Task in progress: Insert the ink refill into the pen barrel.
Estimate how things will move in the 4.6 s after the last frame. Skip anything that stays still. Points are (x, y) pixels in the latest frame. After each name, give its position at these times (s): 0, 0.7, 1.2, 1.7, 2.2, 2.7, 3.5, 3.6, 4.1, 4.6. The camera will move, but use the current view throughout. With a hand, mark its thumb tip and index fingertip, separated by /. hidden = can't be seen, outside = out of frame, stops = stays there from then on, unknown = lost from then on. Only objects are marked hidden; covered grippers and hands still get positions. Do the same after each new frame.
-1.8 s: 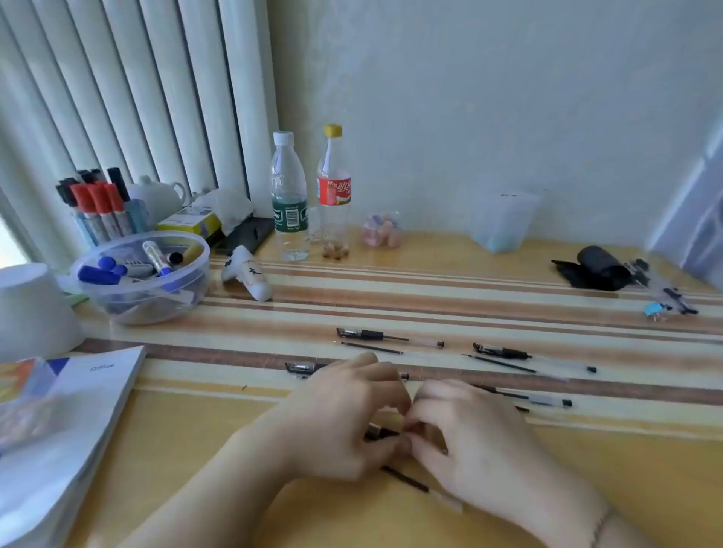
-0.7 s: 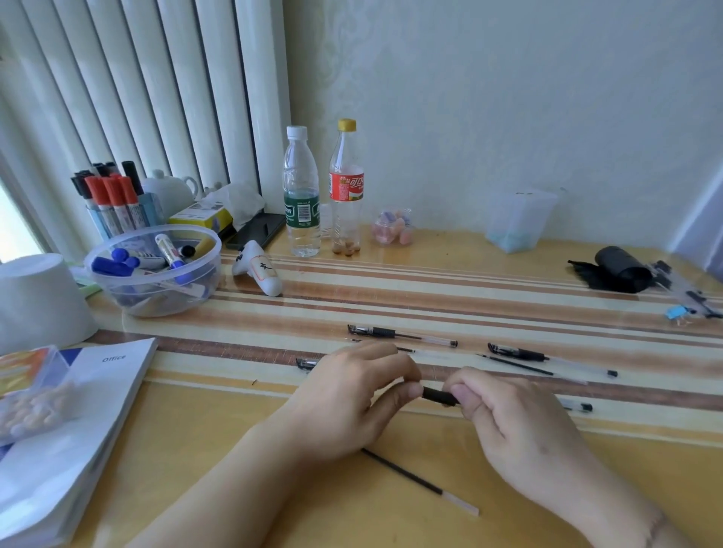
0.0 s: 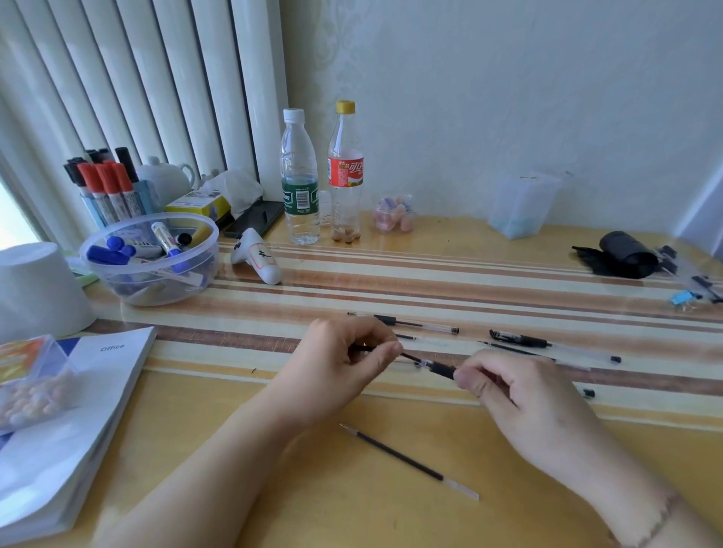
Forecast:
black gel pen with clear barrel: (454, 374) (494, 382) (486, 416) (484, 364) (503, 380) (494, 394) (480, 350) (472, 363) (469, 391) (447, 384)
black ink refill: (409, 461) (409, 461) (418, 466) (380, 371) (401, 373) (407, 386) (457, 320) hidden hidden hidden
black ink refill: (411, 358) (436, 368) (440, 425) stops
left hand: (397, 344)/(393, 356) (396, 341)/(397, 352) (400, 447)/(405, 434) (359, 372)/(359, 379) (374, 372)/(370, 378) (378, 380)/(373, 386) (392, 333)/(388, 313) (403, 347)/(394, 324) (430, 380)/(416, 367) (427, 385)/(414, 374)
right hand: (460, 373)/(459, 391) (461, 390)/(466, 405) (451, 446)/(447, 422) (481, 370)/(445, 358) (471, 375)/(447, 366) (457, 392)/(433, 376) (473, 357)/(452, 353) (460, 368)/(439, 353) (437, 395)/(420, 372) (445, 391)/(435, 378)

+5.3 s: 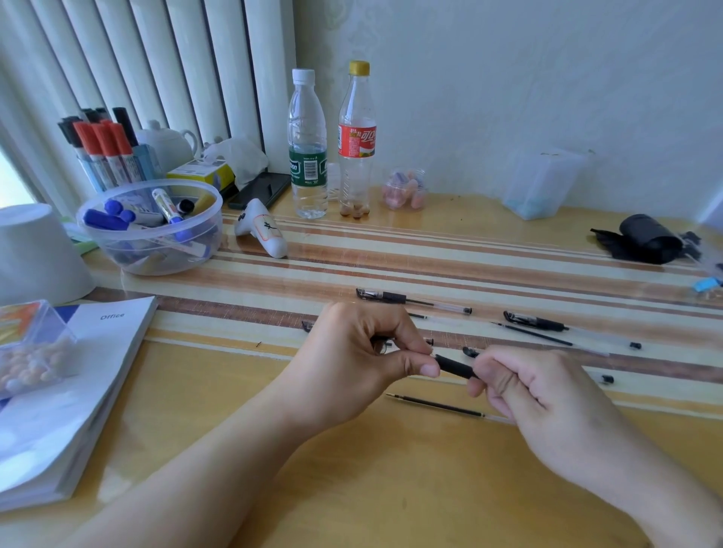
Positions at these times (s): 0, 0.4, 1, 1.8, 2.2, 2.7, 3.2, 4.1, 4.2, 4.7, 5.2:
black gel pen with clear barrel: (468, 372) (467, 370) (466, 373) (420, 436) (424, 430) stops
black gel pen with clear barrel: (307, 327) (307, 327) (307, 327) (307, 327) (375, 325) (446, 359) (470, 350) (477, 347) (490, 350) (554, 321) (518, 343)
black ink refill: hidden hidden hidden hidden hidden hidden hidden hidden hidden (388, 302) (437, 326)
left hand: (444, 368)/(428, 364) (398, 368)/(425, 328) (409, 372)/(456, 317) (354, 313)/(360, 299) (342, 311)/(354, 312) (443, 364)/(416, 373) (425, 345)/(419, 351) (427, 333)/(408, 359) (427, 333)/(408, 360) (334, 283)/(337, 298) (376, 302)/(382, 314)
right hand: (479, 359)/(479, 406) (460, 378)/(457, 374) (453, 384)/(453, 378) (407, 457)/(418, 437) (447, 383)/(441, 367) (455, 368)/(453, 395) (486, 353)/(465, 371) (465, 356)/(463, 363) (463, 376)/(481, 367) (538, 333)/(531, 324) (466, 352)/(465, 358)

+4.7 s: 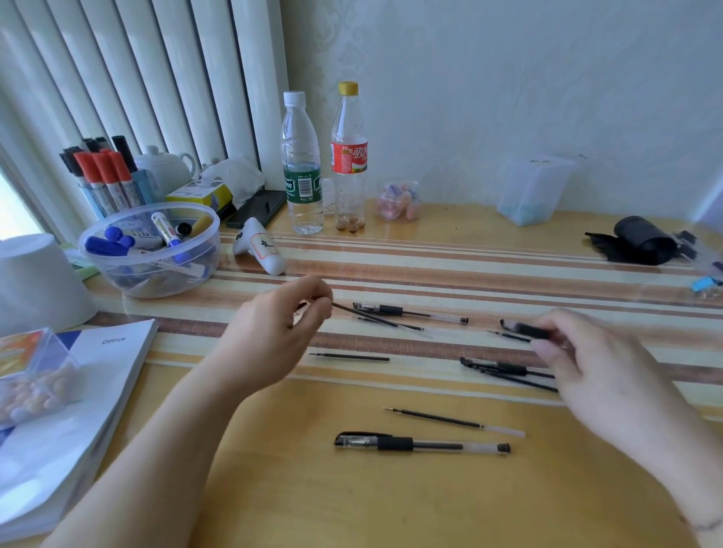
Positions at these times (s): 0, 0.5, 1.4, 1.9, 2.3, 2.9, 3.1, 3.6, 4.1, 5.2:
black gel pen with clear barrel: (540, 333) (499, 360) (516, 357) (504, 364) (501, 371) (498, 364) (491, 365) (476, 377) (468, 376) (465, 384)
black ink refill: (367, 358) (367, 358) (394, 334) (405, 345) (413, 352) (444, 337) hidden hidden hidden hidden
black ink refill: (378, 320) (426, 341) (407, 410) stops
left hand: (329, 299)/(332, 314) (370, 318)/(376, 329) (350, 322)/(359, 330) (360, 329)/(366, 335) (368, 334)/(371, 339) (394, 328)/(396, 316) (411, 350)/(415, 336) (432, 366)/(433, 355) (437, 371)/(431, 368) (431, 374)/(424, 361)
right hand: (532, 342)/(525, 332) (461, 364)/(460, 370) (479, 347)/(455, 340) (468, 357)/(449, 356) (468, 367)/(462, 374) (465, 370)/(457, 368) (460, 370)/(442, 349) (451, 378)/(425, 349) (453, 383)/(434, 357) (453, 377)/(466, 398)

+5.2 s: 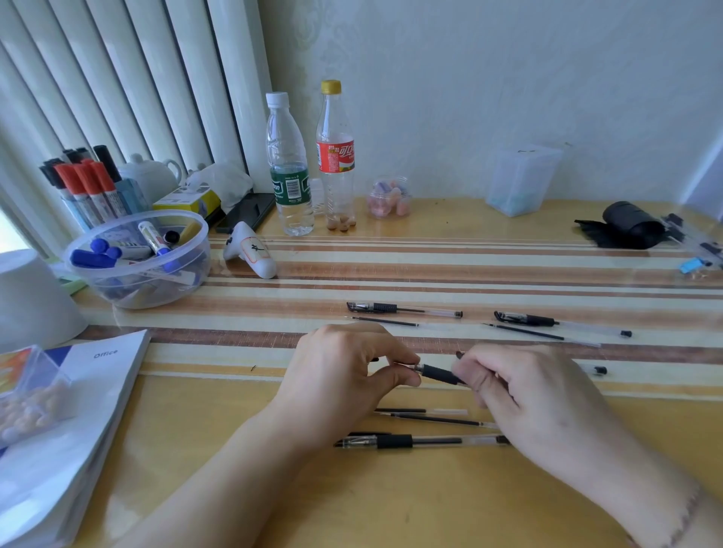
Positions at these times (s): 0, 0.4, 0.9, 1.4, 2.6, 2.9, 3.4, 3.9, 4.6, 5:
black gel pen with clear barrel: (459, 380) (465, 381) (467, 365) (442, 374) (385, 396) (375, 386) (349, 365) (311, 365) stops
black ink refill: (403, 410) (403, 410) (403, 410) (403, 410) (403, 410) (381, 392) (360, 378) stops
black gel pen with clear barrel: (592, 369) (592, 369) (592, 369) (592, 369) (592, 369) (537, 362) (540, 362) (467, 355) (485, 360) (499, 350)
left hand: (427, 370)/(419, 358) (420, 369)/(415, 365) (434, 366)/(413, 341) (437, 382)/(416, 372) (385, 414)/(385, 376) (360, 389)/(368, 379) (357, 372)/(351, 351) (451, 354)/(437, 354) (436, 354)/(413, 380) (427, 336)/(405, 371)
right hand: (448, 372)/(462, 392) (442, 393)/(447, 389) (453, 373)/(461, 387) (439, 401)/(426, 376) (538, 293)/(534, 286) (514, 378)/(515, 357) (519, 361)/(527, 364) (460, 355)/(444, 358) (458, 368)/(462, 377) (468, 363)/(480, 359)

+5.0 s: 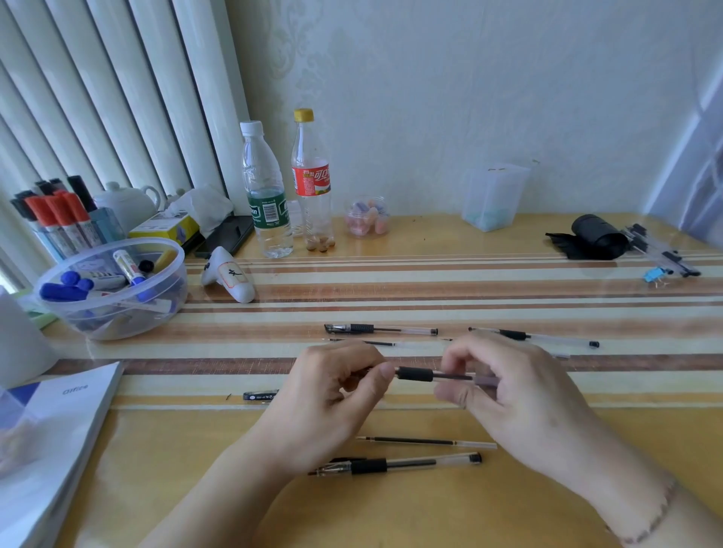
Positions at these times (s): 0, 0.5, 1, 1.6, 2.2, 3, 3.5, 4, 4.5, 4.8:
black gel pen with clear barrel: (450, 376) (476, 359) (539, 332) (532, 334) (474, 361) (482, 333) (494, 345) (467, 376) (454, 371) (446, 382)
black ink refill: (478, 392) (478, 392) (505, 344) (503, 352) (437, 372) (408, 340) (412, 347) (411, 359) hidden hidden
black ink refill: hidden (376, 337) (414, 375) (449, 393) (436, 351) stops
left hand: (394, 359)/(375, 394) (315, 321)/(326, 341) (363, 357)/(371, 369) (402, 389)/(412, 381) (390, 360)/(395, 353) (358, 343)/(361, 357) (358, 348)/(361, 365) (361, 327)/(372, 335) (395, 364)/(395, 355) (402, 379)/(397, 374)
right hand: (435, 384)/(447, 379) (469, 369)/(474, 368) (518, 349)/(531, 355) (527, 347)/(530, 358) (465, 363)/(458, 363) (479, 340)/(468, 345) (474, 341)/(450, 339) (439, 379)/(425, 378) (435, 380)/(416, 356) (428, 391)/(405, 365)

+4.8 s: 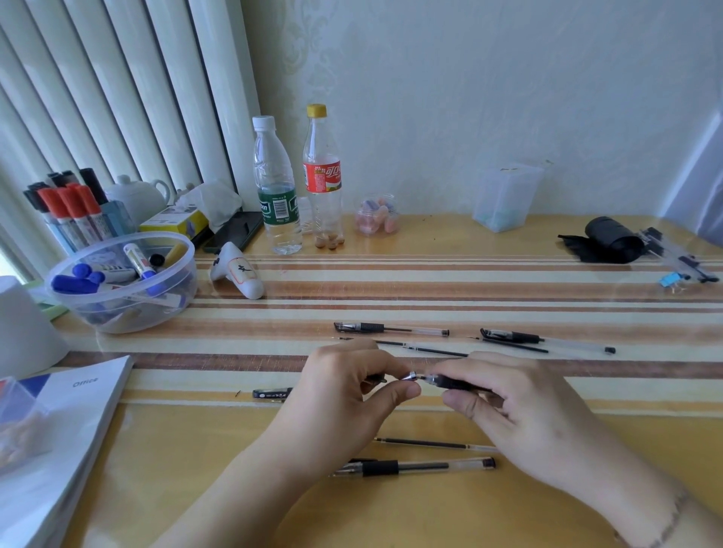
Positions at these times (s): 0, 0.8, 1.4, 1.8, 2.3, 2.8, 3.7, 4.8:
black gel pen with clear barrel: (465, 385) (439, 393) (442, 402) (465, 390) (460, 379) (459, 382) (498, 386) (489, 384)
left hand: (416, 381)/(411, 376) (417, 391)/(419, 387) (415, 390)/(405, 403) (402, 379)/(413, 349) (386, 359)/(404, 363) (414, 377)/(428, 356) (358, 341)/(362, 328) (327, 329)/(333, 317)
right hand: (444, 394)/(419, 366) (438, 391)/(451, 406) (440, 405)/(452, 420) (447, 390)/(449, 413) (456, 383)/(427, 364) (453, 385)/(433, 372) (486, 384)/(487, 381) (393, 309)/(390, 307)

